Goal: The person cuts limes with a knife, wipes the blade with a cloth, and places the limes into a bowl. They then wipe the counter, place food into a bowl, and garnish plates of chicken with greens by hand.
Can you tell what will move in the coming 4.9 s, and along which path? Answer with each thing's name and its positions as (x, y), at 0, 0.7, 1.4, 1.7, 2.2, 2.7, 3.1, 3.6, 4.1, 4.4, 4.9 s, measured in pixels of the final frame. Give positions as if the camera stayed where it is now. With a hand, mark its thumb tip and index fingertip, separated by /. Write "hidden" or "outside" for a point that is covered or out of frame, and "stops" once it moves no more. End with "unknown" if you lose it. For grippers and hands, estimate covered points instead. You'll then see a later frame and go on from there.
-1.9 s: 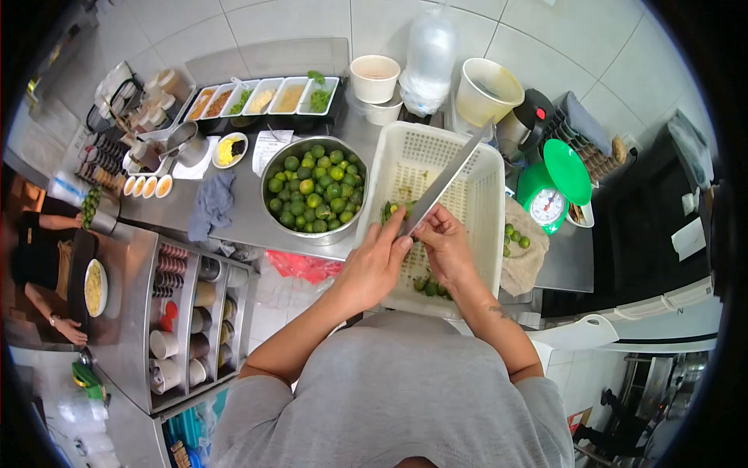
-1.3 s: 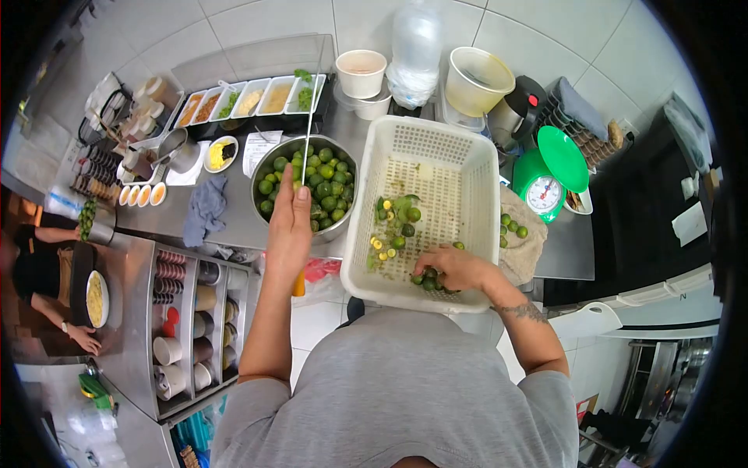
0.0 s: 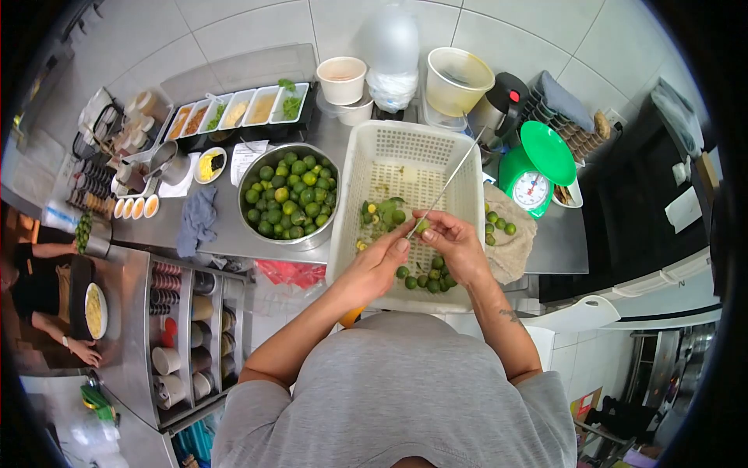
long knife with orange handle: (421, 219) (439, 213) (300, 169) (381, 186) (417, 204) (436, 214) (417, 198) (290, 175) (408, 190) (430, 203) (438, 220)
small green lime: hidden hidden hidden (415, 217) (426, 221) (438, 193) hidden hidden hidden hidden hidden
small green lime: hidden hidden hidden hidden hidden hidden hidden hidden (419, 203) (427, 212) (441, 199)
left hand: (406, 241)/(411, 229) (418, 252)/(410, 222) (301, 188)/(289, 176) (368, 212)/(369, 198) (403, 226)/(407, 216) (413, 255)/(407, 226) (403, 230)/(395, 211) (292, 195)/(279, 184) (391, 227)/(391, 208) (413, 228)/(421, 229) (415, 257)/(407, 229)
right hand: (424, 232)/(418, 213) (425, 230)/(423, 218) (402, 268)/(398, 259) (426, 216)/(413, 205) (435, 221)/(422, 209) (447, 199)/(441, 187) (409, 220)/(403, 210) (445, 247)/(441, 242) (429, 202)/(420, 193) (433, 212)/(423, 202) (447, 206)/(447, 195)

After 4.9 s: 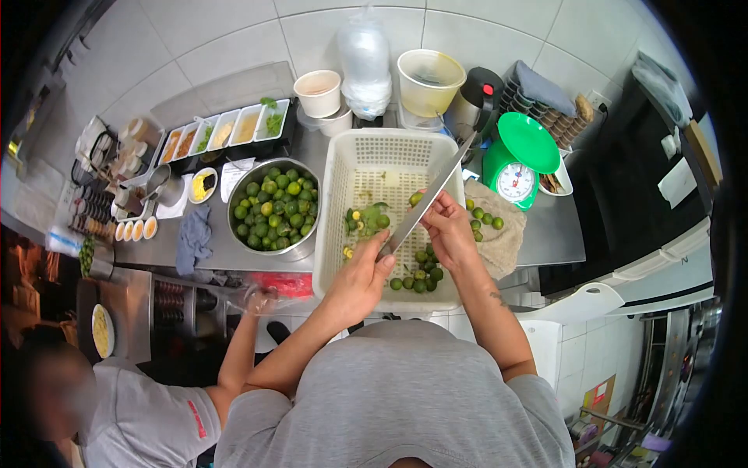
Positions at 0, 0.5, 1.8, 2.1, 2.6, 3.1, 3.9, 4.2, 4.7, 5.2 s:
long knife with orange handle: (411, 220) (392, 204) (396, 211) (404, 222) (366, 203) (283, 197) (379, 221) (390, 220) (370, 207) (295, 190)
small green lime: hidden hidden hidden hidden hidden (401, 226) (393, 215) (394, 202) hidden hidden
left hand: (390, 258)/(383, 231) (378, 233)/(374, 221) (382, 242)/(375, 217) (385, 259)/(374, 228) (352, 233)/(346, 212) (281, 220)/(271, 202) (365, 239)/(373, 241) (369, 260)/(360, 234) (357, 242)/(349, 223) (289, 209)/(285, 208)
right hand: (422, 205)/(422, 195) (384, 233)/(383, 220) (417, 211)/(404, 199) (413, 211)/(406, 197) (389, 209)/(380, 205) (405, 228)/(398, 223) (399, 219)/(388, 205) (400, 207)/(392, 196) (364, 229)/(355, 222) (391, 245)/(384, 235)

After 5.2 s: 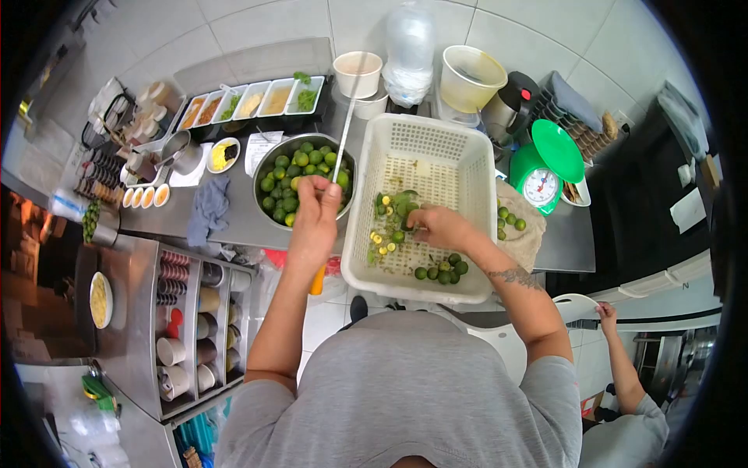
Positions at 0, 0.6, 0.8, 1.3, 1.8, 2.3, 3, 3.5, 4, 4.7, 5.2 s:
long knife with orange handle: (338, 166) (388, 185) (415, 203) (421, 213) (419, 211) (407, 197) (380, 187) (431, 211) (419, 192) (290, 163) (391, 189)
left hand: (331, 184)/(323, 183) (374, 209)/(376, 194) (400, 228)/(396, 208) (402, 249)/(391, 219) (400, 246)/(391, 214) (390, 221)/(385, 210) (368, 213)/(372, 198) (407, 248)/(401, 217) (405, 222)/(396, 207) (291, 182)/(294, 176) (380, 214)/(383, 202)
right hand: (421, 234)/(414, 223) (434, 199)/(421, 186) (436, 199)/(423, 186) (437, 197)/(430, 185) (426, 200)/(424, 193) (401, 231)/(395, 222) (432, 204)/(420, 193) (437, 199)/(436, 188) (409, 213)/(410, 208) (458, 260)/(452, 253) (443, 198)/(428, 189)

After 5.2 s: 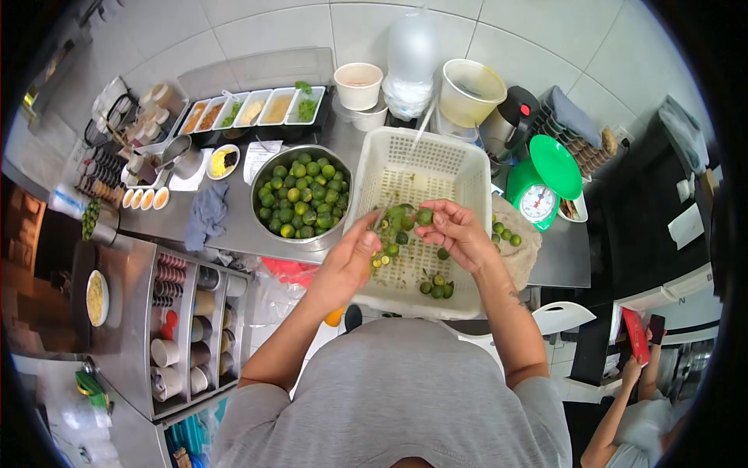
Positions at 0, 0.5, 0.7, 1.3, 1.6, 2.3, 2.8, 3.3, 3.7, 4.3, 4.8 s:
long knife with orange handle: (385, 206) (411, 219) (421, 226) (408, 212) (381, 205) (357, 202) (408, 211) (415, 220) (401, 206) (313, 171) (398, 214)
left hand: (372, 231)/(376, 217) (395, 241)/(397, 228) (399, 262)/(394, 232) (391, 244)/(383, 222) (365, 228)/(357, 219) (349, 229)/(353, 212) (392, 236)/(398, 225) (399, 253)/(388, 224) (387, 236)/(380, 214) (310, 176)/(320, 190) (383, 233)/(390, 222)
right hand: (436, 215)/(422, 205) (428, 226)/(416, 213) (435, 211)/(428, 202) (402, 228)/(400, 221) (398, 230)/(389, 221) (430, 220)/(419, 211) (428, 223)/(415, 210) (423, 208)/(417, 200) (402, 226)/(393, 220) (423, 279)/(418, 269) (429, 222)/(416, 209)

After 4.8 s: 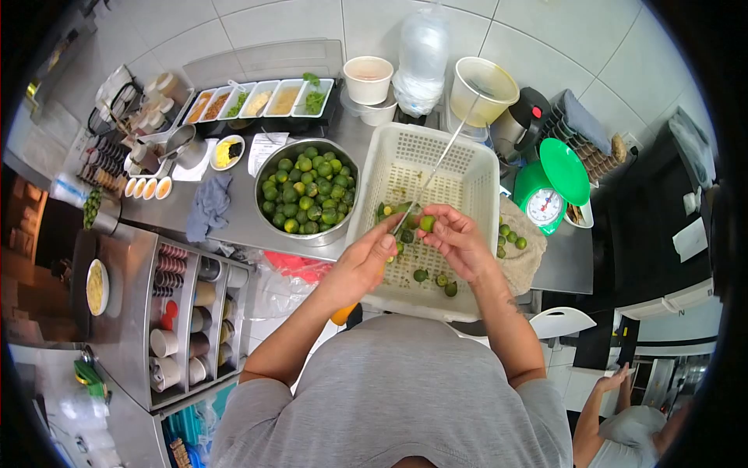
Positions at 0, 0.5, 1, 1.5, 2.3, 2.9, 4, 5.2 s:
long knife with orange handle: (406, 214) (425, 227) (410, 211) (338, 185) (423, 220) (387, 198) (422, 217) (425, 208)
small green lime: (427, 222) (430, 205) hidden hidden hidden hidden hidden hidden
small green lime: (420, 275) (420, 275) (420, 275) (422, 247) (424, 206) hidden hidden hidden
small green lime: (442, 280) (442, 280) (442, 280) (442, 280) (442, 280) (442, 280) (418, 222) hidden
left hand: (390, 234)/(397, 221) (400, 263)/(395, 230) (392, 239)/(387, 221) (332, 205)/(322, 184) (401, 255)/(394, 221) (376, 218)/(372, 210) (403, 243)/(404, 220) (409, 238)/(404, 215)
right hand: (437, 223)/(424, 209) (440, 210)/(434, 197) (406, 229)/(397, 219) (409, 262)/(403, 252) (427, 217)/(425, 201) (414, 244)/(412, 235) (426, 220)/(415, 206) (421, 226)/(411, 217)

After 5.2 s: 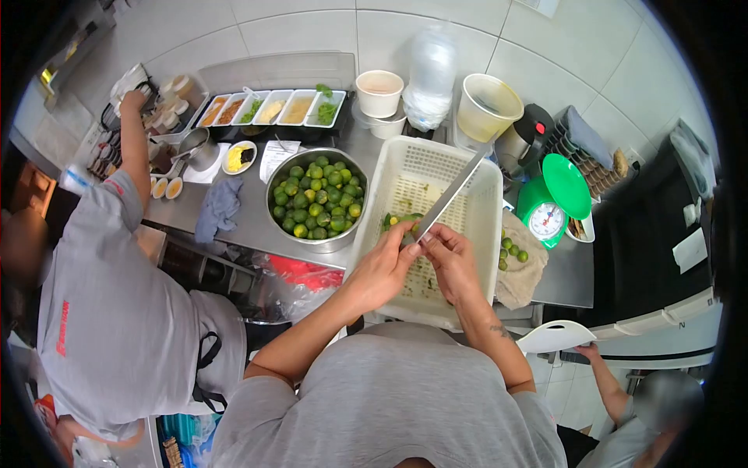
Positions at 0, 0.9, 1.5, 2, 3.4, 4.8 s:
long knife with orange handle: (430, 218) (400, 212) (433, 234) (406, 208) (385, 162) (456, 218)
blue-grey cloth: (217, 209) (217, 209) (217, 209) (217, 209) (229, 204) (294, 99)
small green lime: hidden (431, 230) (440, 213) hidden hidden hidden
left hand: (414, 245)/(409, 223) (386, 230)/(393, 220) (407, 270)/(403, 236) (391, 240)/(381, 222) (221, 199)/(214, 198) (303, 84)/(301, 81)
right hand: (426, 235)/(417, 226) (443, 230)/(429, 221) (444, 221)/(438, 208) (397, 232)/(392, 223) (395, 231)/(416, 196) (456, 293)/(510, 265)

